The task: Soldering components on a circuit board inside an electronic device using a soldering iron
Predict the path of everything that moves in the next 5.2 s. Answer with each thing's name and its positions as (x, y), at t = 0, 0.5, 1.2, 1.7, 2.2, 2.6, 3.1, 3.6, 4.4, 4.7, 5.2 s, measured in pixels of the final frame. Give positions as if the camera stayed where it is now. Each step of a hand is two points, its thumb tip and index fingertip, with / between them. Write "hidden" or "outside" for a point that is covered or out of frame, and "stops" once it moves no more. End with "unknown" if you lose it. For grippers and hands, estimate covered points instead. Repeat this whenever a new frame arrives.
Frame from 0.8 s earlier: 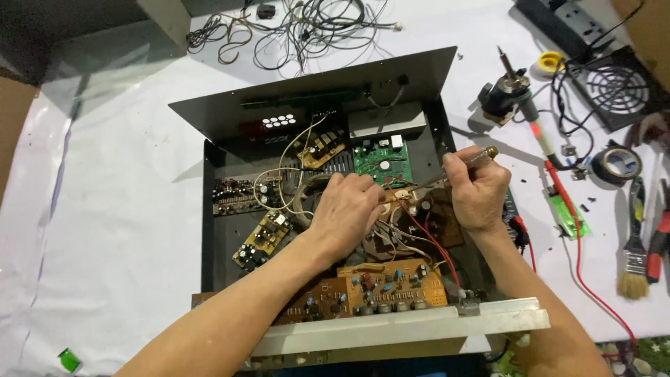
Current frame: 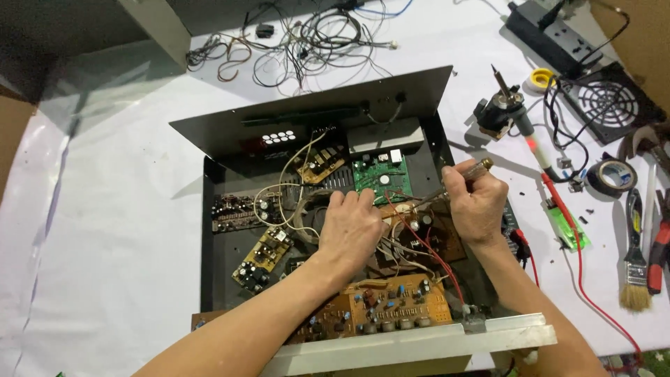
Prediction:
left hand: (379, 227)/(367, 223) (374, 223)/(364, 226) (373, 207)/(368, 205) (370, 205)/(367, 205) (371, 205)/(367, 205) (372, 206)/(368, 205) (383, 211)/(375, 205) (379, 231)/(366, 226) (377, 231)/(364, 235) stops

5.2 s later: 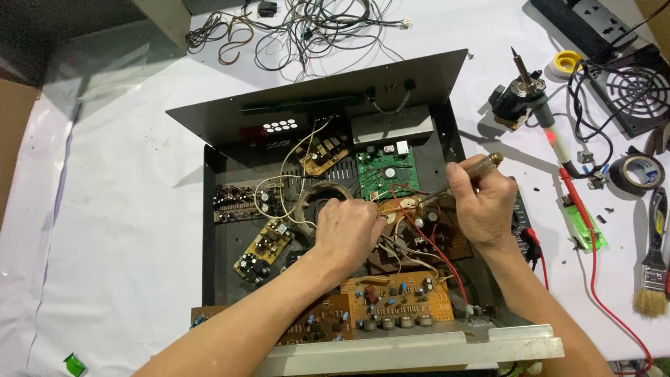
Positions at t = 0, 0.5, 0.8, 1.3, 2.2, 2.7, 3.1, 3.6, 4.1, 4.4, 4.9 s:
screwdriver with translucent handle and brass cap: (467, 176) (466, 180) (468, 180) (471, 179) (463, 182) (471, 182) (457, 182) (452, 185) (471, 181) (475, 180) (484, 176)
left hand: (379, 225)/(367, 229) (379, 224)/(367, 228) (381, 225)/(367, 228) (381, 226)/(368, 228) (381, 227)/(368, 228) (403, 253)/(396, 236) (403, 254)/(398, 240) (402, 254)/(396, 240) (401, 254)/(396, 237) (399, 254)/(395, 236) (402, 253)/(390, 238)
right hand: (451, 162)/(448, 176) (452, 170)/(449, 179) (455, 168)/(451, 179) (456, 169)/(451, 180) (447, 172)/(444, 183) (451, 169)/(446, 182) (442, 174)/(440, 187) (436, 176)/(435, 191) (457, 165)/(451, 182) (467, 166)/(464, 177) (481, 161)/(476, 178)

